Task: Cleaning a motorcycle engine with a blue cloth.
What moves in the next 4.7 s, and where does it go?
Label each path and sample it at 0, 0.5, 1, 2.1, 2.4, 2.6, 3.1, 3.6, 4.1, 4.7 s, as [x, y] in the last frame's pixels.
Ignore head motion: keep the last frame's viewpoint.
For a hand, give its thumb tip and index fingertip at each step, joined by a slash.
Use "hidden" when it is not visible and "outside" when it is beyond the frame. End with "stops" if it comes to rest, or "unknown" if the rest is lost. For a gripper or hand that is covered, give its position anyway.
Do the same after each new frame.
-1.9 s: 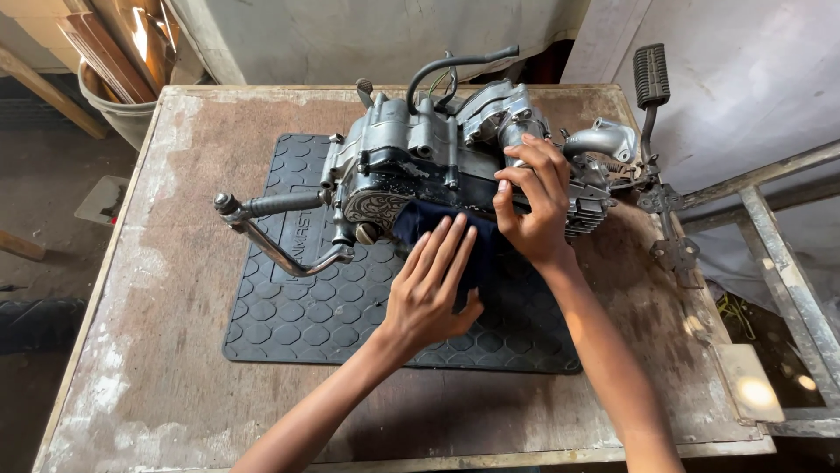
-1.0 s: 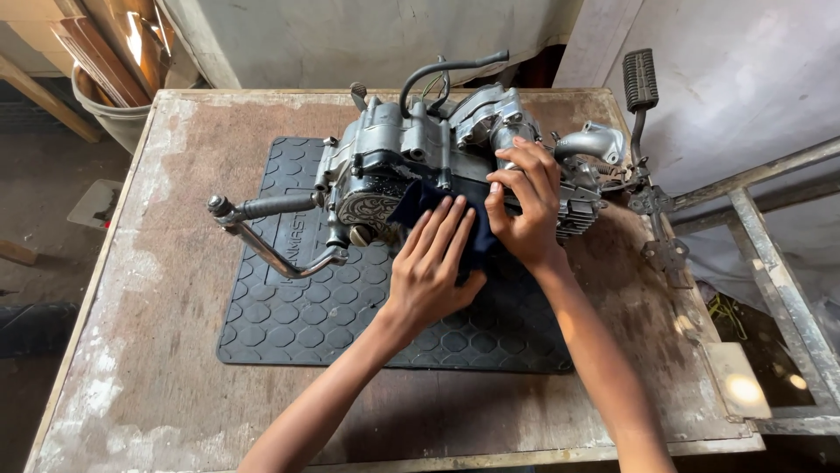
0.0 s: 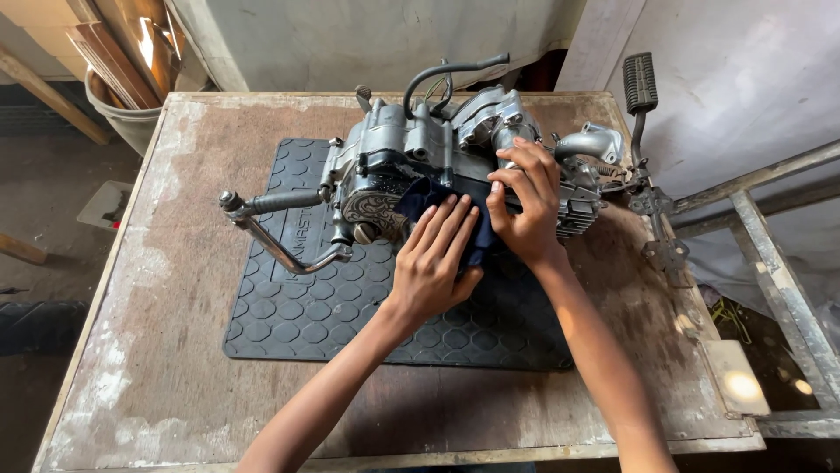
dark blue cloth: [444, 218] [443, 230] [436, 243] [446, 220] [443, 235] [443, 235] [444, 235] [440, 248] [438, 249] [432, 249]
left hand: [481, 254]/[478, 204] [480, 267]/[470, 212] [462, 292]/[466, 233] [500, 258]/[480, 195] [492, 278]/[475, 216] [491, 275]/[477, 213] [487, 277]/[479, 214] [467, 286]/[470, 231] [461, 286]/[467, 234] [449, 283]/[448, 231]

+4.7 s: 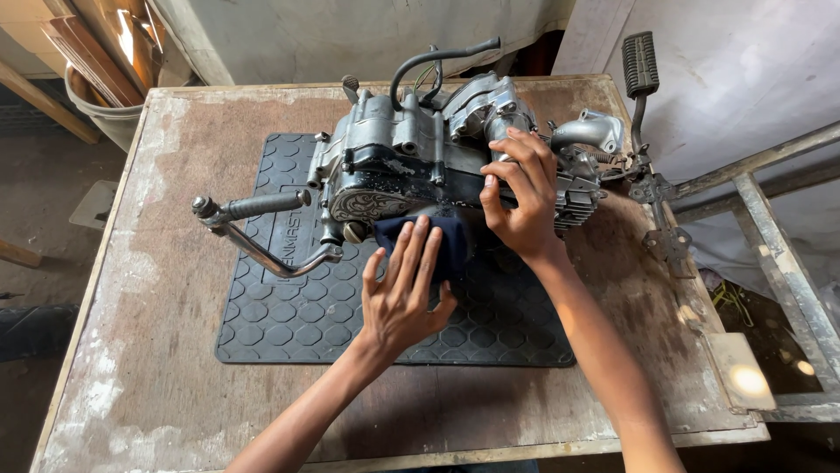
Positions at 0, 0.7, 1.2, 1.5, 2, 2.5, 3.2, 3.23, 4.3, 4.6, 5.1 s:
dark blue cloth: [423, 244] [408, 246] [428, 228] [432, 226] [431, 230] [431, 235] [432, 242] [429, 243] [437, 232] [415, 233] [421, 229]
left hand: [442, 279]/[439, 226] [438, 273]/[415, 227] [486, 260]/[469, 206] [484, 268]/[476, 213] [479, 270]/[471, 209] [467, 261]/[447, 210] [393, 239]/[423, 170] [390, 233]/[421, 165] [377, 152]/[348, 115] [392, 159]/[353, 116] [398, 164]/[357, 115]
right hand: [488, 171]/[480, 172] [487, 172]/[479, 170] [488, 171]/[479, 169] [485, 171]/[479, 169] [486, 172]/[480, 170] [486, 171]/[479, 169] [472, 192]/[466, 188] [458, 208]/[454, 202] [444, 267]/[426, 250] [411, 282]/[393, 265] [417, 284]/[396, 264]

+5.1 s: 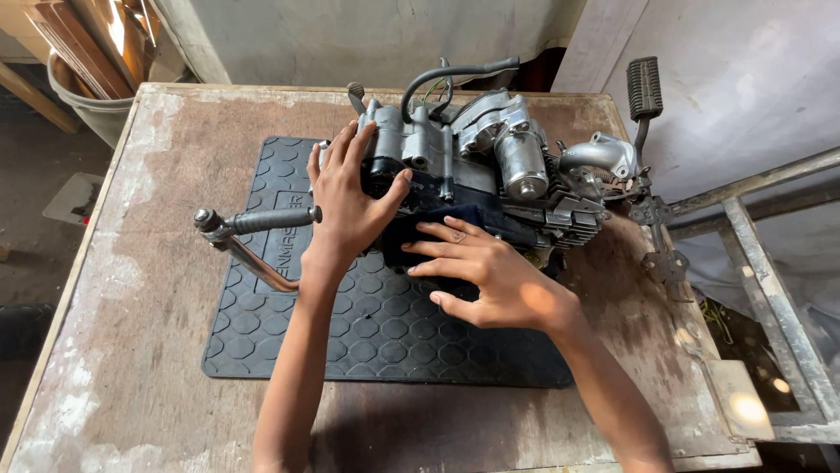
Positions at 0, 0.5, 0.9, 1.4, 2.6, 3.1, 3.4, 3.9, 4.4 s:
dark blue cloth: [437, 242] [437, 242] [448, 247] [451, 247] [446, 251] [461, 254] [436, 248] [436, 250] [448, 258]
right hand: [432, 298]/[411, 276] [431, 295]/[410, 277] [452, 285]/[432, 267] [463, 280]/[439, 259] [441, 283]/[424, 255] [459, 288]/[442, 261] [434, 281]/[414, 256] [435, 286]/[415, 260] [453, 303]/[431, 271]

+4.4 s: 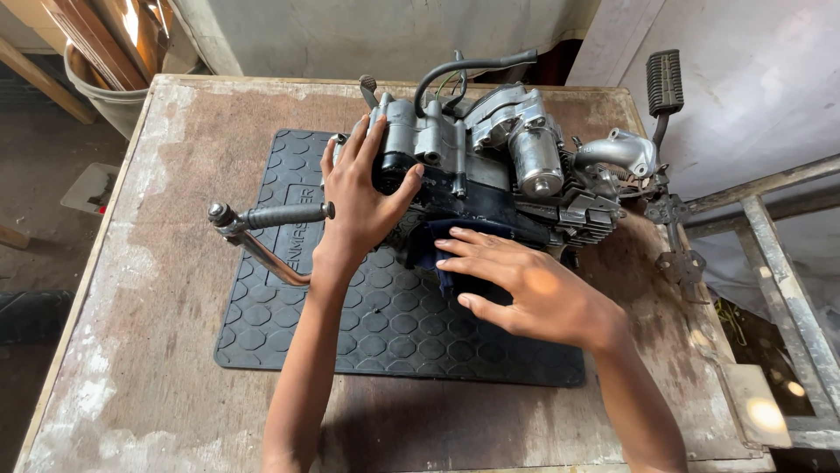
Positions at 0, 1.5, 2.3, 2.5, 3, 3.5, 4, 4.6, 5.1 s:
dark blue cloth: [459, 255] [456, 241] [462, 240] [464, 241] [468, 242] [468, 237] [465, 230] [465, 231] [457, 236]
left hand: [425, 168]/[384, 116] [424, 169]/[384, 117] [428, 180]/[385, 118] [434, 185]/[386, 117] [432, 185]/[386, 117] stops
right hand: [463, 301]/[442, 268] [450, 288]/[426, 266] [464, 292]/[438, 262] [466, 290]/[440, 258] [469, 300]/[448, 258] [466, 297]/[445, 251] [458, 291]/[436, 251] [461, 295]/[441, 255] [444, 309]/[417, 268]

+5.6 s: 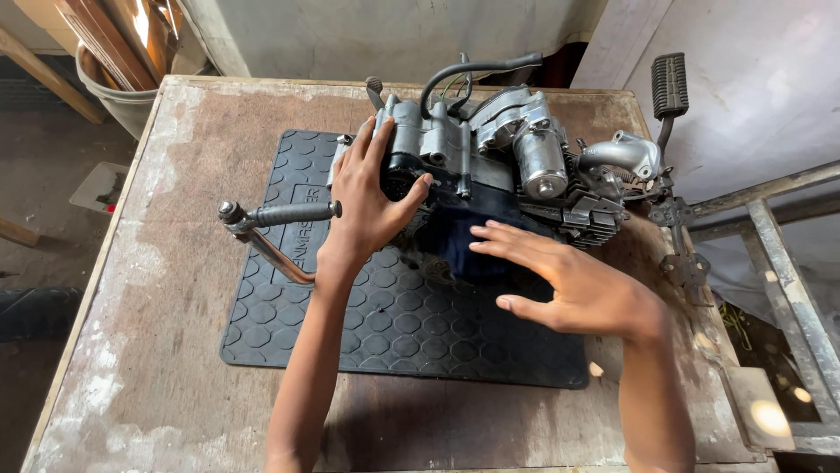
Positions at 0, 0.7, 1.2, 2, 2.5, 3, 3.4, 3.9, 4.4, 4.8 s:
dark blue cloth: [472, 242] [466, 240] [471, 239] [456, 239] [464, 241] [469, 243] [460, 242] [457, 242] [457, 241] [470, 248]
right hand: [505, 306]/[474, 249] [477, 301]/[450, 248] [491, 308]/[462, 251] [460, 303]/[432, 253] [481, 310]/[449, 258] [492, 305]/[462, 257] [477, 309]/[445, 264] [473, 308]/[442, 264] [460, 301]/[436, 258] [485, 309]/[460, 259]

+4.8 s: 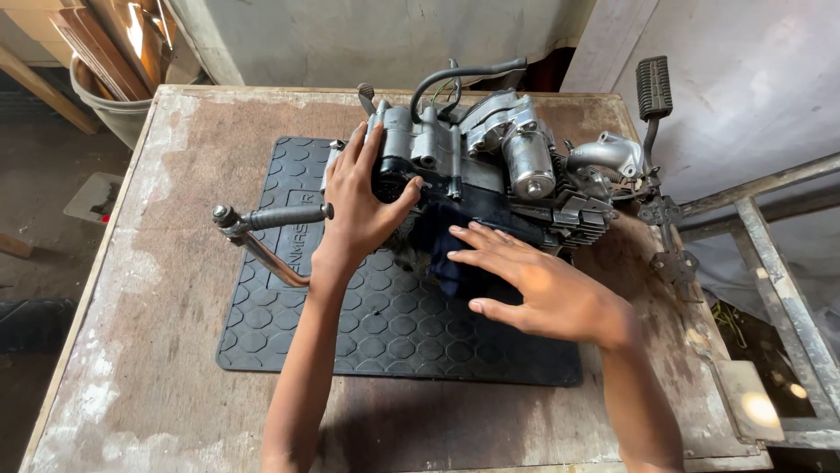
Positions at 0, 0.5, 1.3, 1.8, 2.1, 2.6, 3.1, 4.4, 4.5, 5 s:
dark blue cloth: [462, 248] [459, 253] [448, 256] [454, 249] [444, 244] [445, 240] [456, 234] [453, 219] stops
right hand: [478, 309]/[452, 259] [478, 307]/[450, 261] [453, 314]/[431, 248] [459, 318]/[455, 243] [449, 304]/[430, 235] [447, 297]/[430, 231] [452, 297]/[443, 223] [451, 289]/[435, 219] [455, 288]/[436, 220] [448, 288]/[438, 214]

